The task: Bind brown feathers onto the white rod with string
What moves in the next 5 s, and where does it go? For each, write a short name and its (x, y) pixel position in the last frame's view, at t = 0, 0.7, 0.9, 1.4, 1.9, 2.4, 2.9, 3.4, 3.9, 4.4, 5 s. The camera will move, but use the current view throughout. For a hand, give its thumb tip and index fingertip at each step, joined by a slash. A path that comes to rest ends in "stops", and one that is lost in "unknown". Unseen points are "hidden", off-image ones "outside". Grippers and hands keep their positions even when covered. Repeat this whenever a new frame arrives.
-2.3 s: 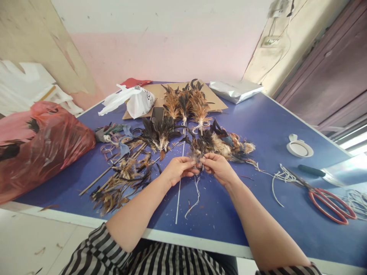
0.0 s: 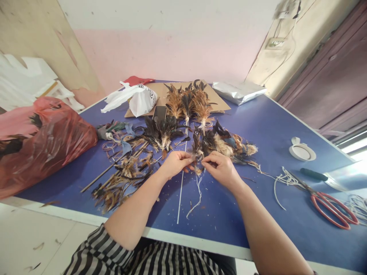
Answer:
dark feather bundle: (197, 149) (195, 147) (190, 144) (188, 143) (188, 141) (199, 147) (198, 147) (199, 147) (196, 144) stops
right hand: (205, 163)/(202, 164) (209, 158)/(208, 160) (208, 148)/(205, 149) (193, 139)/(192, 139) (208, 163)/(209, 165) (208, 153)/(210, 156) (201, 156)/(202, 159) (202, 157)/(202, 162) (203, 157)/(204, 160) (201, 158)/(202, 160) (200, 161)/(200, 160)

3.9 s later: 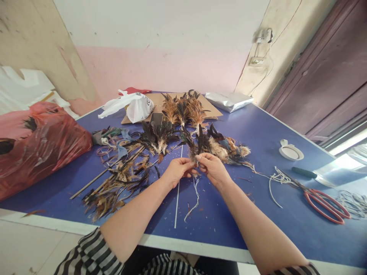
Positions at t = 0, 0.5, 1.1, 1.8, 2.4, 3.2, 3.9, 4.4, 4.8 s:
dark feather bundle: (192, 145) (193, 147) (192, 147) (192, 147) (184, 139) (189, 144) (192, 144) (188, 140) (184, 137)
left hand: (196, 163)/(196, 165) (197, 164)/(197, 165) (195, 165)/(196, 166) (195, 162)/(196, 166) (190, 156)/(191, 158) (193, 159)/(194, 161) (195, 161)/(195, 166) (191, 156)/(192, 160) (189, 156)/(190, 158)
right hand: (198, 157)/(200, 160) (196, 158)/(198, 161) (196, 161)/(196, 161) (199, 156)/(201, 160) (214, 161)/(214, 163) (198, 161)/(197, 163) (196, 162)/(196, 162) (212, 152)/(211, 152) (211, 156)/(211, 158)

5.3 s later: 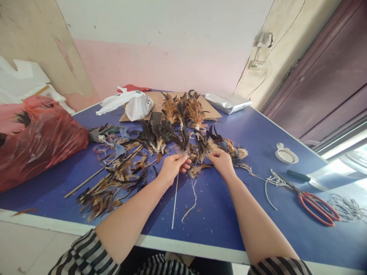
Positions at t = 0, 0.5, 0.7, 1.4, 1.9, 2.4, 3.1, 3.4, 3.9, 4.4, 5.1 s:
dark feather bundle: (184, 138) (188, 144) (187, 144) (195, 145) (201, 144) (181, 133) (180, 134) (180, 133) (187, 136) (196, 140) (217, 164)
short white string: (194, 202) (194, 202) (194, 202) (194, 202) (194, 202) (194, 202) (194, 202) (194, 202) (194, 202) (197, 188) (201, 197)
left hand: (189, 157)/(189, 159) (192, 160)/(193, 161) (192, 161)/(193, 162) (194, 162)/(195, 164) (196, 163)/(197, 167) (184, 153)/(185, 154) (184, 153)/(184, 154) (184, 153)/(184, 154) (188, 156)/(190, 157) (195, 163)/(198, 164) (202, 183)/(205, 187)
right hand: (209, 157)/(209, 159) (196, 159)/(196, 159) (192, 161)/(192, 161) (195, 159)/(197, 162) (196, 159)/(197, 161) (212, 154)/(213, 155) (212, 156)/(210, 145) (201, 178)/(202, 182) (202, 181)/(198, 179) (205, 172)/(205, 173) (238, 145)/(241, 146)

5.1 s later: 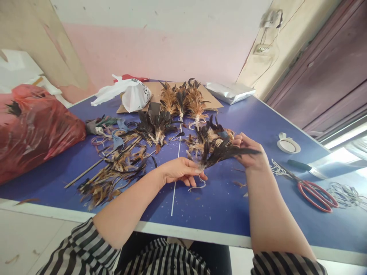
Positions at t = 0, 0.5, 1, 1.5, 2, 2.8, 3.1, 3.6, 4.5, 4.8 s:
dark feather bundle: (217, 154) (204, 137) (191, 128) (200, 137) (199, 136) (206, 149) (206, 147) (208, 131) (209, 137) (208, 137)
left hand: (201, 173)/(204, 176) (196, 165)/(200, 170) (191, 151)/(194, 152) (197, 158)/(199, 160) (194, 156)/(195, 158) (197, 168)/(196, 174) (198, 162)/(198, 166) (194, 155)/(199, 156) stops
right hand: (239, 134)/(242, 135) (218, 140)/(222, 144) (215, 142)/(218, 146) (213, 141)/(215, 144) (210, 141)/(213, 143) (196, 150)/(195, 151) (210, 139)/(218, 120) (198, 158)/(193, 150) (200, 156)/(198, 162) (197, 159)/(196, 164)

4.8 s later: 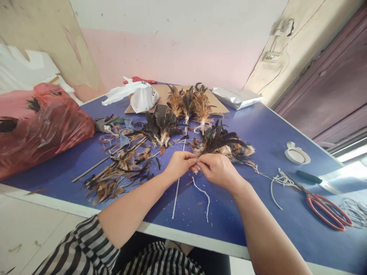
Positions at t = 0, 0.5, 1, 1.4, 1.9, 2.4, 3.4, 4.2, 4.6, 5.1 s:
dark feather bundle: (213, 141) (214, 151) (215, 153) (209, 137) (206, 133) (214, 140) (210, 143) (236, 155) (241, 166) (206, 138)
left hand: (201, 160)/(201, 160) (202, 170)/(205, 171) (203, 170)/(209, 168) (197, 155)/(194, 153) (195, 153)/(192, 150) (195, 158)/(195, 156) (196, 159)/(196, 156) (204, 175)/(205, 173) (205, 180)/(208, 179) (194, 156)/(197, 156)
right hand: (202, 163)/(200, 168) (205, 158)/(205, 162) (203, 155)/(203, 157) (208, 157)/(205, 158) (202, 155)/(198, 158) (199, 158)/(197, 162) (211, 147)/(210, 143) (201, 164)/(197, 167) (202, 174)/(201, 173) (204, 151)/(207, 154)

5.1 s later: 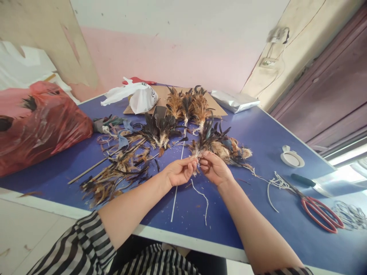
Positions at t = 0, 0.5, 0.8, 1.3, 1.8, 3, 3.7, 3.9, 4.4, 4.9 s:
dark feather bundle: (205, 141) (202, 140) (204, 141) (210, 146) (206, 148) (206, 150) (206, 151) (204, 150) (198, 153) (203, 149)
left hand: (194, 158)/(196, 159) (191, 158)/(193, 155) (192, 159)/(196, 157) (200, 168)/(201, 169) (198, 161)/(198, 164) (200, 167)/(198, 165) (200, 168)/(198, 166) (200, 168)/(197, 167) (196, 165)/(194, 163) (197, 166)/(196, 164)
right hand: (203, 154)/(207, 157) (198, 158)/(198, 158) (200, 158)/(200, 159) (203, 157)/(204, 159) (199, 159)/(199, 161) (203, 165)/(202, 168) (202, 162)/(197, 159) (199, 162)/(199, 162) (200, 165)/(198, 167) (200, 162)/(194, 159)

